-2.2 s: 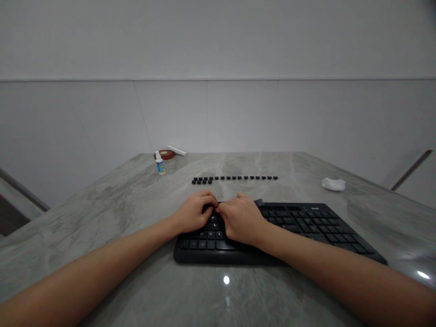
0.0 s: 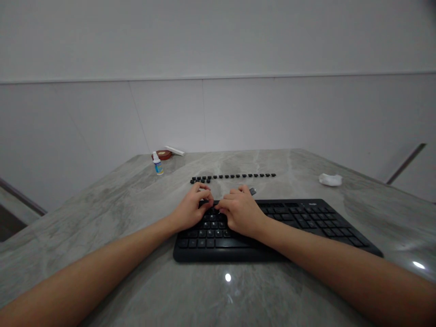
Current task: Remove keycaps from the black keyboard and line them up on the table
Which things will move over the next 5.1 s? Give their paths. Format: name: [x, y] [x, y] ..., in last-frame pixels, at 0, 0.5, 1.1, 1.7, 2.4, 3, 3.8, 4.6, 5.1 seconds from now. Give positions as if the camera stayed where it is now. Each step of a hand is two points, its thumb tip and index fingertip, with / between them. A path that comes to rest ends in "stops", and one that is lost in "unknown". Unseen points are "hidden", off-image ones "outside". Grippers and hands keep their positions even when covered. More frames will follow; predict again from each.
left hand: [209, 204]/[212, 207] [206, 205]/[218, 214] [217, 213]/[220, 215] [216, 214]/[221, 212] [216, 213]/[221, 212] [216, 210]/[220, 209] [213, 209]/[214, 209] [212, 212]/[215, 214] [214, 208]/[218, 211]
right hand: [223, 209]/[218, 212] [224, 209]/[219, 212] [223, 210]/[217, 213] [221, 212]/[216, 212] [221, 213]/[220, 215] [230, 204]/[223, 204] [221, 211]/[214, 208] [222, 214]/[217, 216] [222, 212]/[219, 214]

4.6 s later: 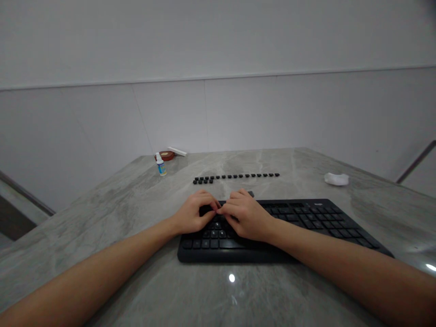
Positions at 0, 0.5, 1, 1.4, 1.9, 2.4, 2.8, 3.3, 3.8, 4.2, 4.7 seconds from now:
dark gray prying tool: [250, 193] [254, 196] [258, 198] [262, 199] [259, 192] stops
right hand: [225, 214]/[220, 217] [226, 212]/[223, 215] [225, 212]/[226, 216] [227, 211]/[229, 215] [226, 208]/[228, 211] stops

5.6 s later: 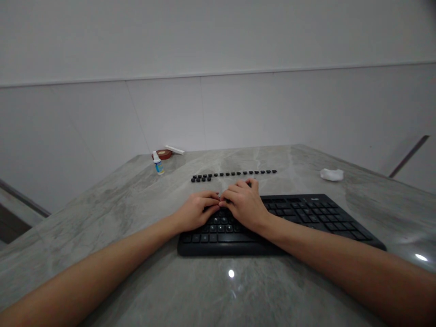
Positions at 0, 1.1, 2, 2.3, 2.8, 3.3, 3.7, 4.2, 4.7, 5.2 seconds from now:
dark gray prying tool: [251, 184] [254, 180] [254, 180] [255, 182] [255, 182] [257, 194] [261, 197] [270, 197] [257, 192] [253, 187]
left hand: [220, 207]/[227, 208] [220, 208]/[228, 209] [220, 207]/[227, 211] [218, 206]/[225, 209] [216, 205]/[223, 208] [217, 203]/[223, 206] [214, 202]/[217, 203] [217, 209]/[225, 206] [205, 208]/[215, 203] [204, 209]/[213, 205]
right hand: [221, 201]/[223, 201] [221, 201]/[224, 204] [223, 201]/[224, 204] [221, 203]/[225, 202] [221, 203]/[225, 204] [222, 203]/[224, 206] [225, 208]/[221, 206] [231, 202]/[225, 202] [226, 208]/[219, 208] [229, 210]/[218, 209]

